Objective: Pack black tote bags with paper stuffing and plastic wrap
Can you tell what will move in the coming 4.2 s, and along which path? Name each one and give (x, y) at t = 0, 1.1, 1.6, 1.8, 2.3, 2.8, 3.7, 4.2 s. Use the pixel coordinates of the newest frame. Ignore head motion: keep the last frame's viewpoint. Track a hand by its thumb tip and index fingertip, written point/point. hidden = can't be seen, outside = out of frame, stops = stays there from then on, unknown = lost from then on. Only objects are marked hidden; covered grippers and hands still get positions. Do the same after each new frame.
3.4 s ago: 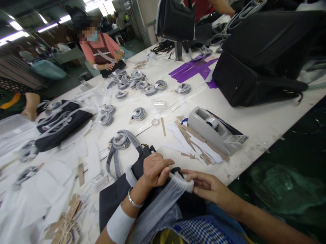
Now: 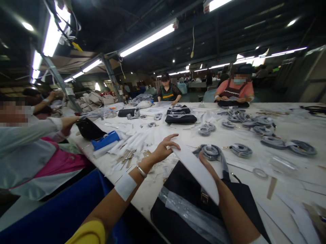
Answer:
black tote bag: (206, 207) (206, 207) (203, 198) (201, 198) (204, 196) (208, 195) (213, 203) (214, 203)
white foam sheet: (198, 169) (172, 150) (177, 160) (172, 169) (168, 176) (172, 179) (169, 190) (171, 193)
left hand: (172, 149)/(179, 150) (165, 165)/(167, 166) (170, 179)/(170, 181) (167, 182)/(169, 184) (169, 186)/(168, 182) (173, 187)/(171, 186) (164, 211)/(169, 213) (164, 210)/(167, 210)

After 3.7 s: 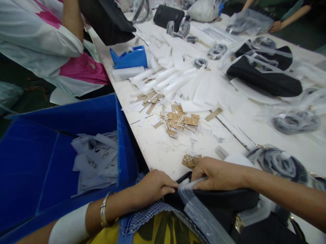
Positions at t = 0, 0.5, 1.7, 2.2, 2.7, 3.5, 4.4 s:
black tote bag: (234, 218) (235, 219) (235, 218) (238, 215) (234, 218) (235, 230) (246, 241)
white foam sheet: (193, 184) (192, 185) (192, 190) (196, 188) (199, 203) (193, 185) (189, 200)
left hand: (174, 193)/(179, 197) (176, 193)/(178, 193) (168, 200)/(167, 204) (162, 190)/(166, 191) (180, 190)/(181, 199) (182, 202)/(182, 179) (182, 221)/(183, 195)
right hand: (196, 189)/(197, 191) (195, 190)/(197, 190) (206, 198)/(206, 188) (215, 182)/(208, 179) (223, 213)/(216, 209) (211, 167)/(206, 154) (200, 191)/(199, 188)

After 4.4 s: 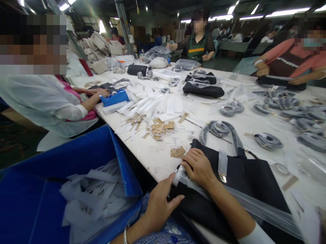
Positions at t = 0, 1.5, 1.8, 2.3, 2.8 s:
black tote bag: (232, 193) (243, 200) (246, 199) (241, 191) (242, 195)
white foam sheet: (179, 174) (184, 167) (185, 166) (184, 167) (183, 171)
left hand: (180, 194)/(175, 173) (174, 176)/(175, 172) (175, 184)/(178, 178) (180, 177)/(180, 177) (179, 180)/(179, 175)
right hand: (182, 161)/(182, 162) (189, 152)/(184, 149) (195, 149)/(188, 147) (187, 155)/(184, 157) (189, 156)/(186, 159)

